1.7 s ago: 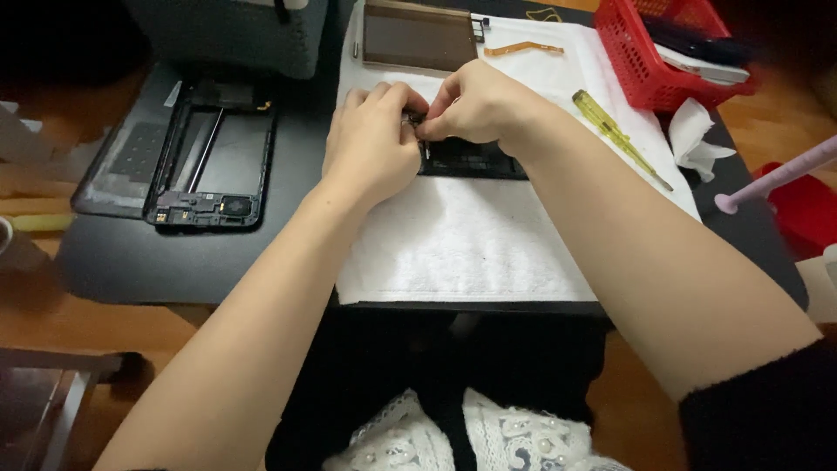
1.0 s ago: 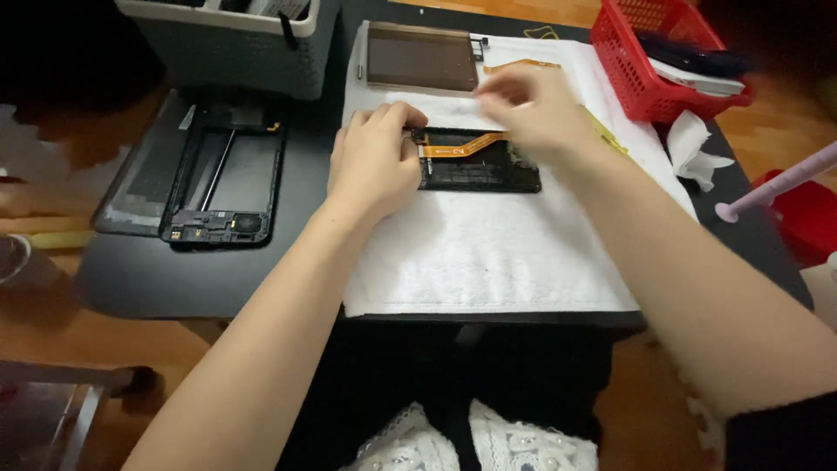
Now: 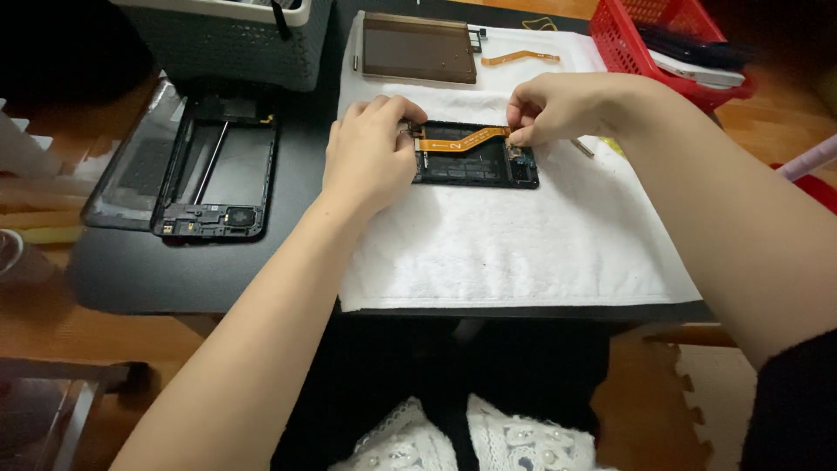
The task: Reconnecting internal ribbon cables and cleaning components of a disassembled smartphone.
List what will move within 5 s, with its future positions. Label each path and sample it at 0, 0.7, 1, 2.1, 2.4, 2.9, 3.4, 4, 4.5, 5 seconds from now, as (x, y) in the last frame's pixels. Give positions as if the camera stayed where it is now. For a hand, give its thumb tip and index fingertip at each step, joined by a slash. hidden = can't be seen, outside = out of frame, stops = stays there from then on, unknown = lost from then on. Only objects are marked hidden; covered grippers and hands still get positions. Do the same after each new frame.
right hand: (514, 141)/(519, 135) (510, 128)/(514, 119) (427, 168)/(438, 164) (421, 146)/(440, 148) (414, 150)/(444, 144) (414, 149)/(438, 143) (414, 152)/(444, 154) (413, 150)/(433, 154) (417, 153)/(440, 151) (411, 153)/(452, 157)

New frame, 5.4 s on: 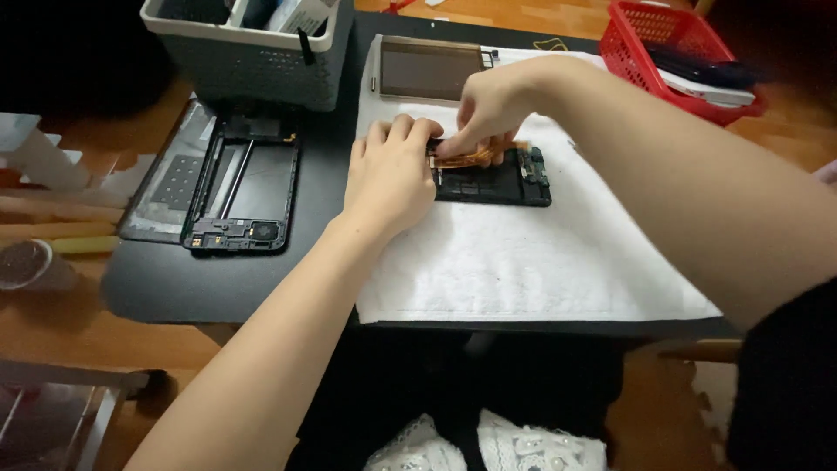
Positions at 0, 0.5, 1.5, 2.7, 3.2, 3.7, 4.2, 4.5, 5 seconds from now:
right hand: (434, 160)/(480, 159) (535, 148)/(556, 159) (525, 152)/(550, 152) (524, 154)/(543, 154) (524, 155)/(544, 146) (523, 153)/(543, 147) (521, 149)/(547, 151) (523, 150)/(543, 155) (520, 147)/(530, 158)

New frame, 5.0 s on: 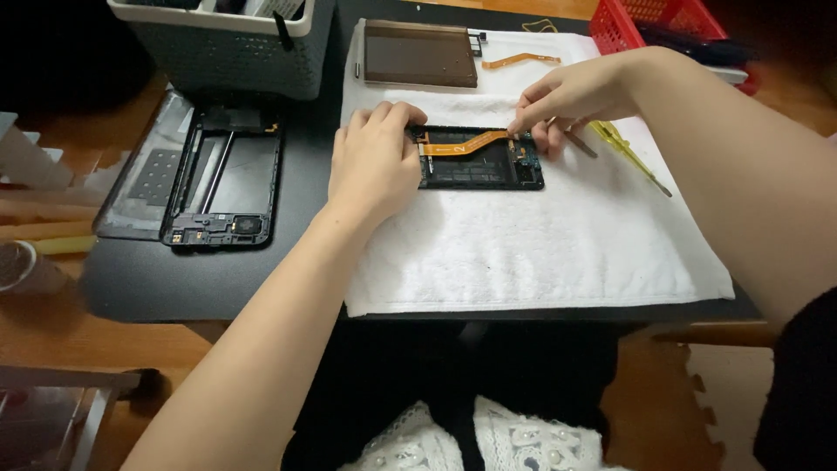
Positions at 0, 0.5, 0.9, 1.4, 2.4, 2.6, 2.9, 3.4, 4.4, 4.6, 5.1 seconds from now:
narrow orange ribbon cable: (521, 58) (521, 58) (521, 58) (521, 58) (521, 58) (504, 57) (517, 68) (521, 62) (515, 74) (502, 35) (478, 76)
left hand: (399, 144)/(420, 125) (399, 142)/(421, 128) (399, 142)/(422, 126) (401, 140)/(423, 126) (398, 138)/(418, 124) (398, 140)/(417, 123) (399, 138)/(423, 125) (398, 139)/(421, 126) (399, 134)/(411, 104) (394, 133)/(408, 103) (407, 109)/(414, 130)
right hand: (507, 131)/(519, 142) (513, 137)/(532, 139) (514, 138)/(530, 130) (510, 129)/(531, 130) (534, 61)/(532, 62) (534, 69)/(503, 54) (552, 71)/(530, 68) (548, 64)/(529, 61) (533, 71)/(521, 55) (504, 36)/(490, 49) (425, 103)/(432, 106)

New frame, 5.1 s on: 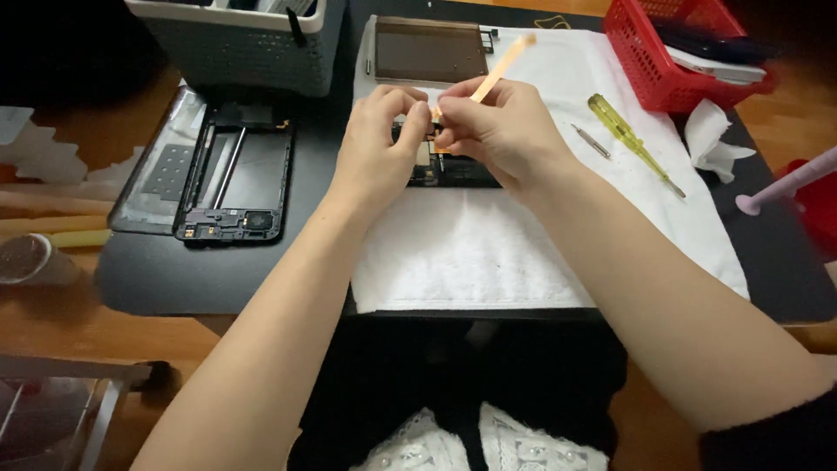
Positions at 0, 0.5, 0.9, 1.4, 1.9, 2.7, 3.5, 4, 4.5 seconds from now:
narrow orange ribbon cable: (494, 76) (504, 117) (492, 122) (487, 122) (492, 122) (482, 148) (481, 163) stops
left hand: (421, 108)/(426, 130) (410, 113)/(420, 125) (400, 141)/(428, 132) (420, 156)/(433, 115) (419, 159)/(459, 95) (420, 165)/(467, 96) (400, 129)/(419, 100) (409, 137)/(420, 103) (388, 146)/(415, 106)
right hand: (439, 103)/(445, 105) (443, 155)/(455, 163) (439, 166)/(451, 174) (447, 169)/(452, 177) (445, 161)/(457, 174) (476, 133)/(489, 144) (522, 134)/(542, 151) (522, 141)/(535, 142) (528, 142)/(540, 145)

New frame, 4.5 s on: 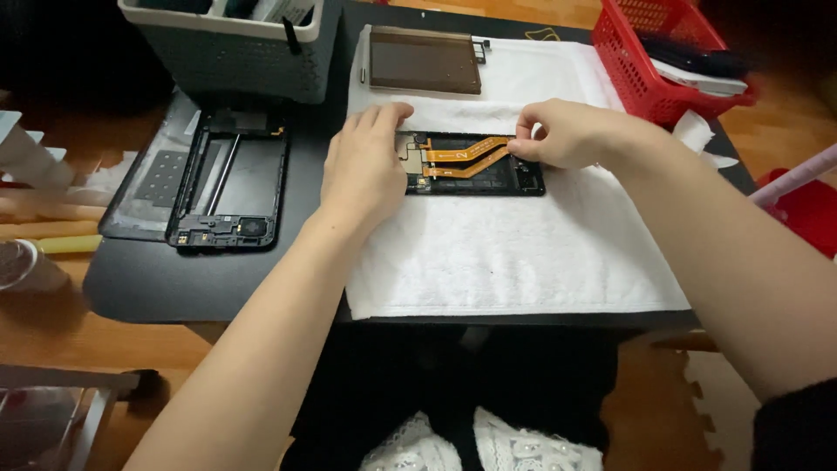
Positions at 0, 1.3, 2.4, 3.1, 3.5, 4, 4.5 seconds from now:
narrow orange ribbon cable: (475, 169) (449, 163) stops
left hand: (381, 152)/(407, 112) (382, 129)/(383, 88) (380, 137)/(388, 94) (380, 134)/(392, 99) (381, 137)/(394, 103) (382, 136)/(396, 108) (381, 137)/(400, 113)
right hand: (518, 149)/(530, 151) (507, 64)/(483, 40) (487, 47)/(490, 46) (483, 46)/(483, 45) (490, 45)/(480, 43) (485, 42)/(483, 41) (500, 42)/(501, 45)

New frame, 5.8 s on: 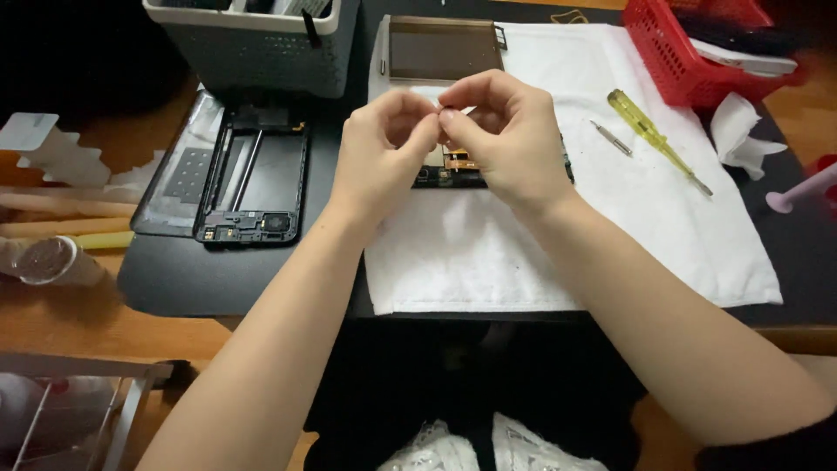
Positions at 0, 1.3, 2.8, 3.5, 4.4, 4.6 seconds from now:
white tissue: (741, 135) (730, 123) (460, 175) (453, 179) (456, 176) (465, 178)
left hand: (436, 120)/(443, 122) (420, 108)/(423, 94) (422, 113)/(431, 107) (414, 113)/(426, 104) stops
right hand: (444, 115)/(444, 104) (724, 125)/(744, 111) (426, 122)/(442, 128) (428, 116)/(437, 129) (432, 116)/(437, 132) (445, 118)/(445, 133)

